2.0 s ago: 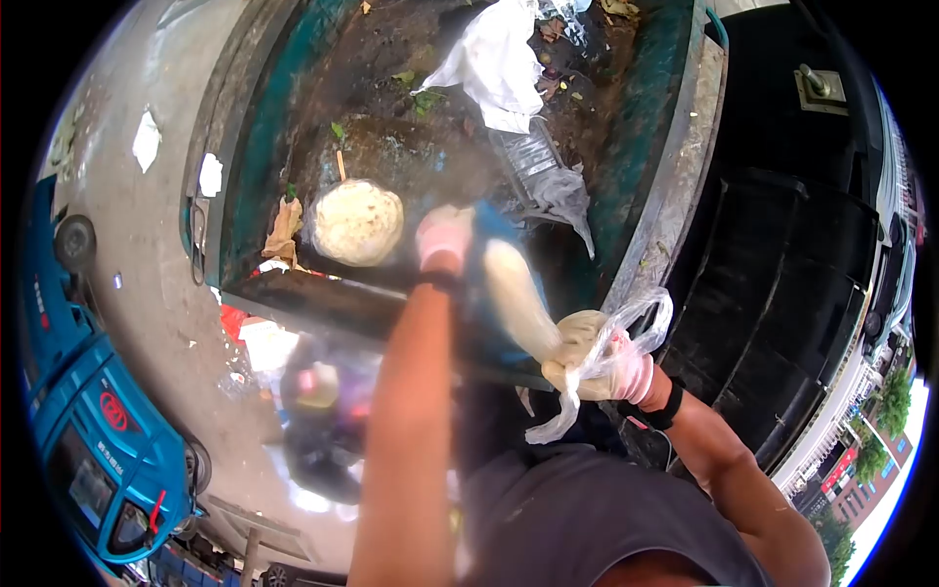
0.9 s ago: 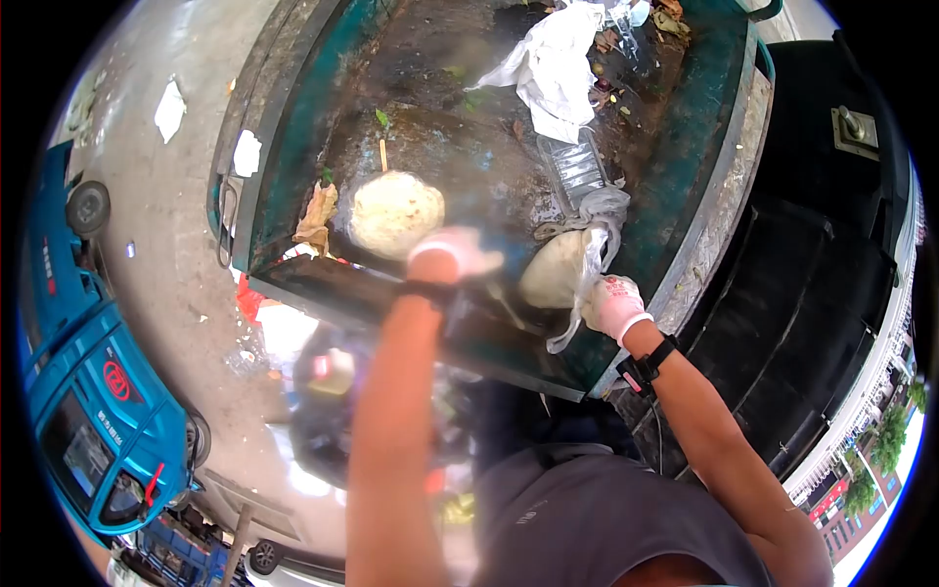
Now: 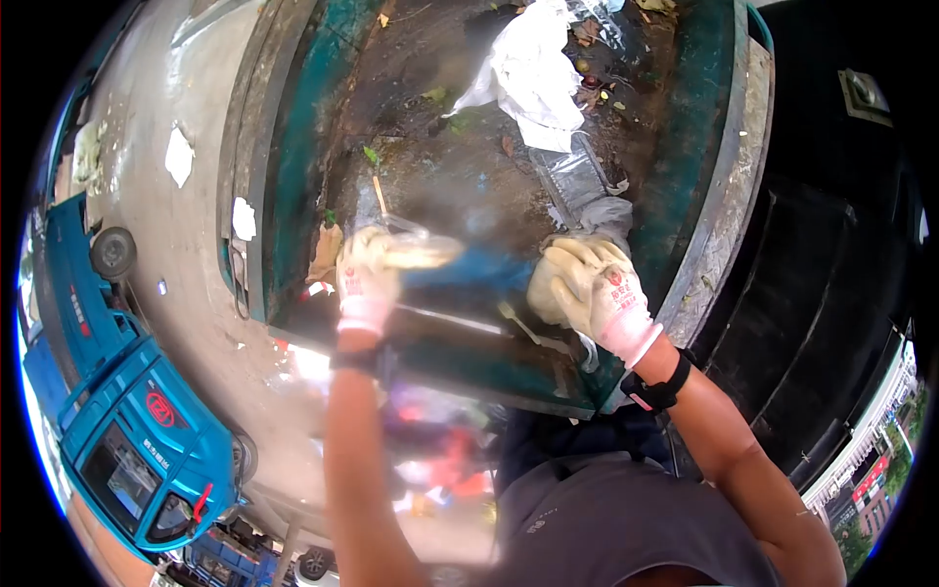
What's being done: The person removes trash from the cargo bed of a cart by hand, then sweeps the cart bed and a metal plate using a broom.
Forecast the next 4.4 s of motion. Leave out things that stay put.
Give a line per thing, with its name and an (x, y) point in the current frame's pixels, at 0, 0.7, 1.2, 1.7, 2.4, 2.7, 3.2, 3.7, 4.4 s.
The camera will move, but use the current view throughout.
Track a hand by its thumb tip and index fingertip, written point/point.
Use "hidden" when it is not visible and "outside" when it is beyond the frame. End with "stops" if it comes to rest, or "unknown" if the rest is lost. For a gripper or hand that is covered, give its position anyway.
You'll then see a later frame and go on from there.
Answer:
round flatbread: (411, 252) (589, 239) (600, 248) (607, 241) (600, 173) (592, 65) (553, 193) (522, 125) (501, 130)
white plastic bag: (531, 76) (531, 76) (537, 53) (515, 56) (490, 85) (465, 116) (492, 81) (465, 95) (447, 115)
left hand: (389, 259)/(387, 242) (578, 135)/(535, 134) (520, 35)/(470, 35) (538, 100)/(525, 104) (494, 142)/(482, 132) (479, 174)/(472, 175) (486, 127)/(474, 156) (491, 156)/(478, 171) (496, 145)/(478, 163)
right hand: (558, 283)/(557, 255) (605, 264)/(605, 247) (606, 276)/(616, 246) (610, 261)/(618, 237) (637, 177)/(620, 163) (610, 60)/(608, 53) (583, 193)/(578, 182) (529, 125)/(518, 119) (527, 126)/(521, 96)

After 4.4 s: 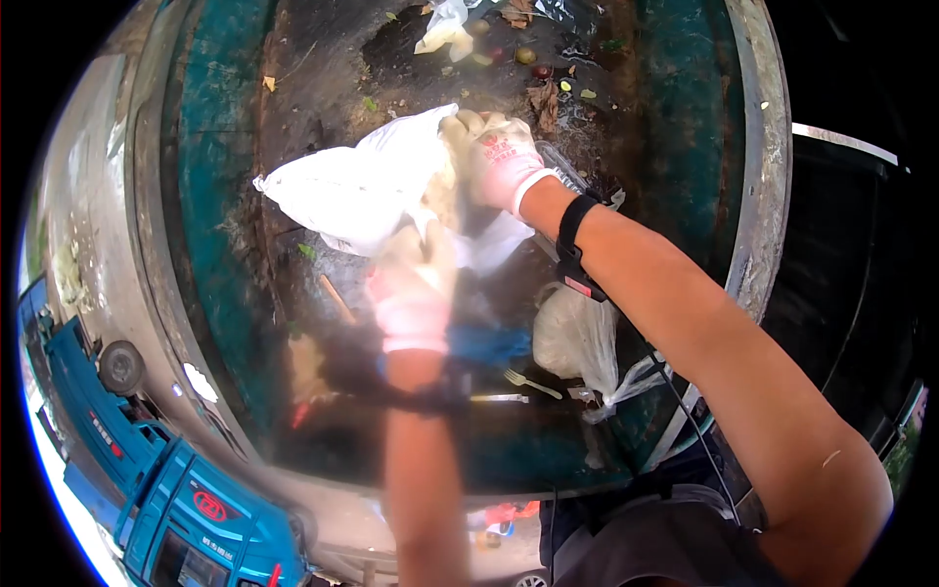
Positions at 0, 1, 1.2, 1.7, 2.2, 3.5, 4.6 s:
round flatbread: (445, 179) (362, 294) (372, 302) (375, 324) (366, 348) (464, 401) hidden
white plastic bag: (367, 188) (336, 341) (337, 349) (340, 361) (325, 382) (430, 372) (469, 425)
left hand: (435, 221)/(422, 248) (383, 347)/(392, 360) (376, 365)/(382, 382) (369, 385)/(375, 389) (359, 403)/(364, 409) (427, 453)/(420, 445) (512, 499)/(516, 503)
right hand: (475, 165)/(455, 125) (358, 312)/(351, 291) (381, 310)/(368, 283) (388, 340)/(350, 309) (387, 366)/(396, 353) (477, 332)/(478, 294) (525, 527)/(527, 522)

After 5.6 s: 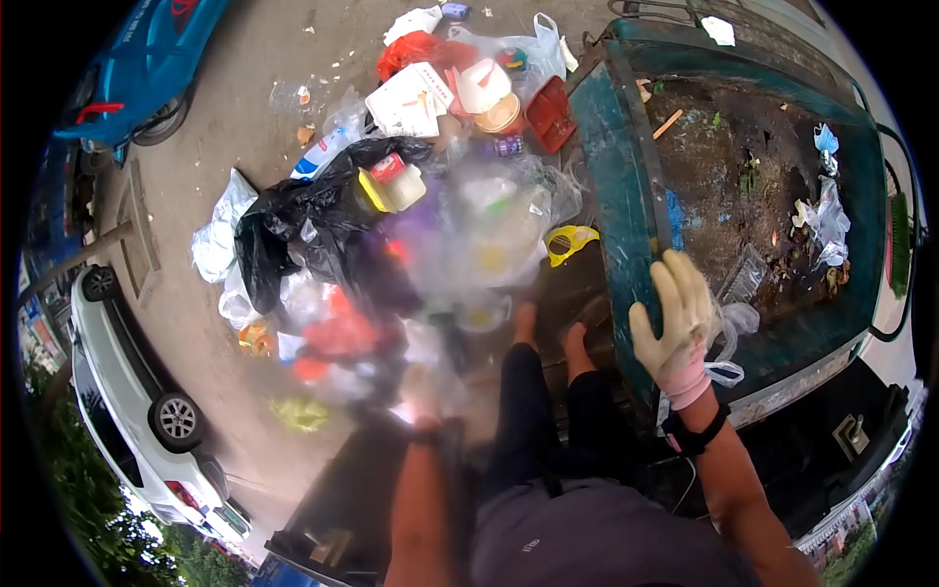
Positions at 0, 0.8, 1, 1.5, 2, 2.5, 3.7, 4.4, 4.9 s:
clear bag of beige food: hidden hidden hidden hidden hidden hidden (680, 318) (678, 325) (758, 345)
white plastic bag: (425, 360) (474, 244) (497, 254) (505, 253) (512, 244) (498, 246) stops
left hand: (423, 374)/(426, 368) (421, 239)/(419, 238) (456, 265)/(454, 267) (487, 275)/(485, 268) (482, 258)/(479, 256) (444, 257)/(423, 257) (712, 190)/(709, 170) (710, 189)/(704, 174) (732, 219)/(738, 184)
right hand: (648, 305)/(662, 264) (662, 272)/(686, 243) (664, 275)/(687, 243) (681, 289)/(705, 264) (681, 288)/(704, 263) (646, 265)/(668, 230) (675, 362)/(672, 359) (690, 367)/(686, 367) (782, 409)/(777, 391)

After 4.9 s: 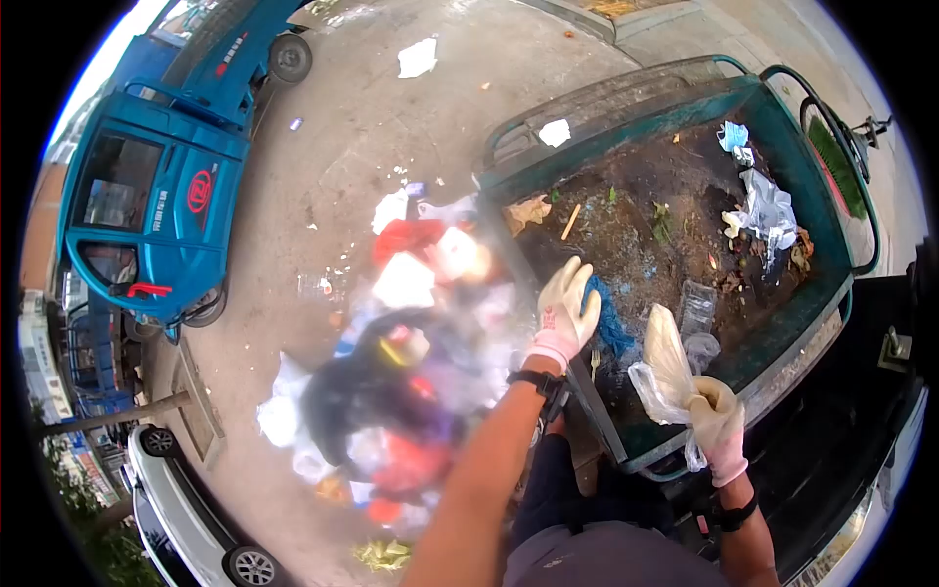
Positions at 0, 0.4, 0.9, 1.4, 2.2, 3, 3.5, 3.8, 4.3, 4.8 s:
clear bag of beige food: (665, 364) (641, 342) (530, 413) (462, 490) (421, 518) (406, 512) (406, 515) (406, 515) (406, 515) hidden
left hand: (595, 294)/(588, 268) (663, 440)/(653, 389) (522, 496)/(507, 489) (429, 545)/(420, 540) (401, 547)/(403, 547) (388, 531)/(392, 528) (468, 521)/(476, 518) (436, 526)/(441, 523) (504, 466)/(488, 454) (587, 320)/(552, 298)
right hand: (697, 399)/(690, 388) (691, 437)/(680, 416) (514, 535)/(507, 523) (407, 559)/(407, 552) (421, 528)/(421, 521) (462, 518)/(460, 510) (470, 517)/(470, 508) (482, 514)/(483, 505) (624, 463)/(622, 447) (724, 432)/(730, 410)

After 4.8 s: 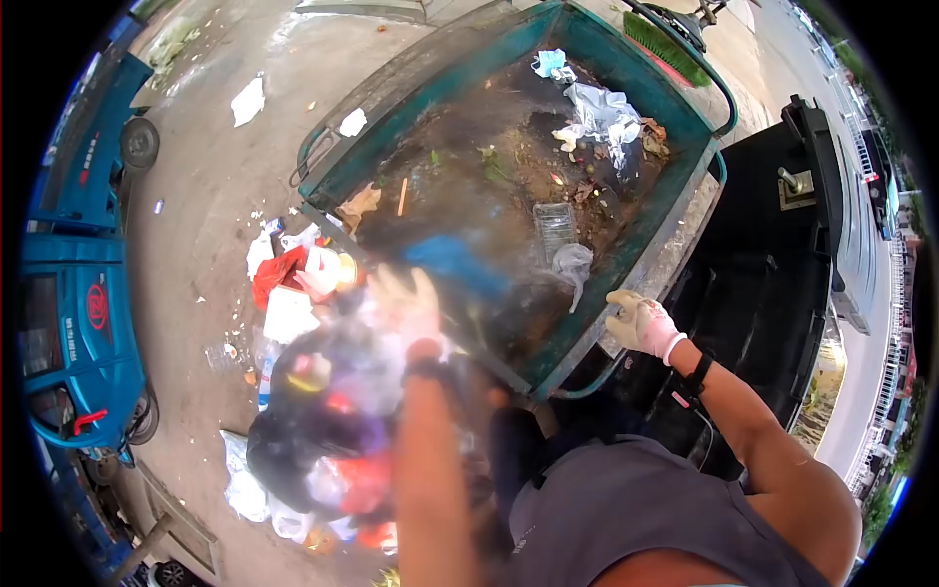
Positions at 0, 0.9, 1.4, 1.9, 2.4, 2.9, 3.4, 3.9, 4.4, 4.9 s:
blue plastic bag: (455, 266) (455, 266) (455, 266) (455, 266) (455, 266) (455, 266) (455, 266) (455, 266) (456, 263) (521, 283)
crumpled grey plastic packaging: (603, 116) (603, 116) (603, 116) (605, 129) (612, 121) (632, 148) (582, 163) (577, 180) (571, 212) (566, 237)
small translucent plastic bag: (572, 266) (572, 266) (572, 266) (572, 266) (572, 266) (572, 266) (572, 266) (572, 266) (572, 266) (559, 287)
left hand: (417, 273)/(381, 267) (408, 247)/(384, 235) (400, 254)/(379, 243) (399, 259)/(377, 248) (404, 252)/(385, 239) (400, 260)/(377, 251) (411, 242)/(389, 234) (406, 251)/(388, 239) (460, 238)/(432, 238) (534, 245)/(531, 254)
right hand: (613, 323)/(612, 301) (619, 232)/(610, 224) (604, 119)/(600, 92) (598, 144)/(598, 116) (616, 125)/(621, 124) (637, 153)/(637, 149) (590, 160)/(568, 132) (590, 184)/(591, 180) (563, 222)/(579, 220) (559, 256)/(560, 252)

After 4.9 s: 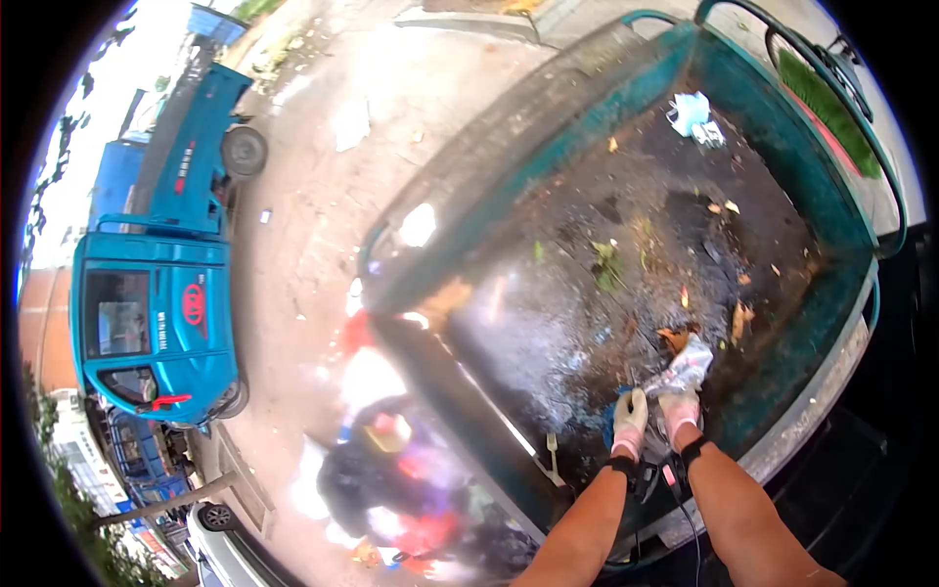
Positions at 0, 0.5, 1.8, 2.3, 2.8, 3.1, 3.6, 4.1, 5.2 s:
blue plastic bag: (616, 421) (591, 422) hidden hidden hidden hidden hidden hidden hidden
small translucent plastic bag: (654, 440) (629, 466) hidden hidden hidden hidden hidden hidden hidden
right hand: (668, 395)/(672, 387) (639, 396)/(627, 396) unknown

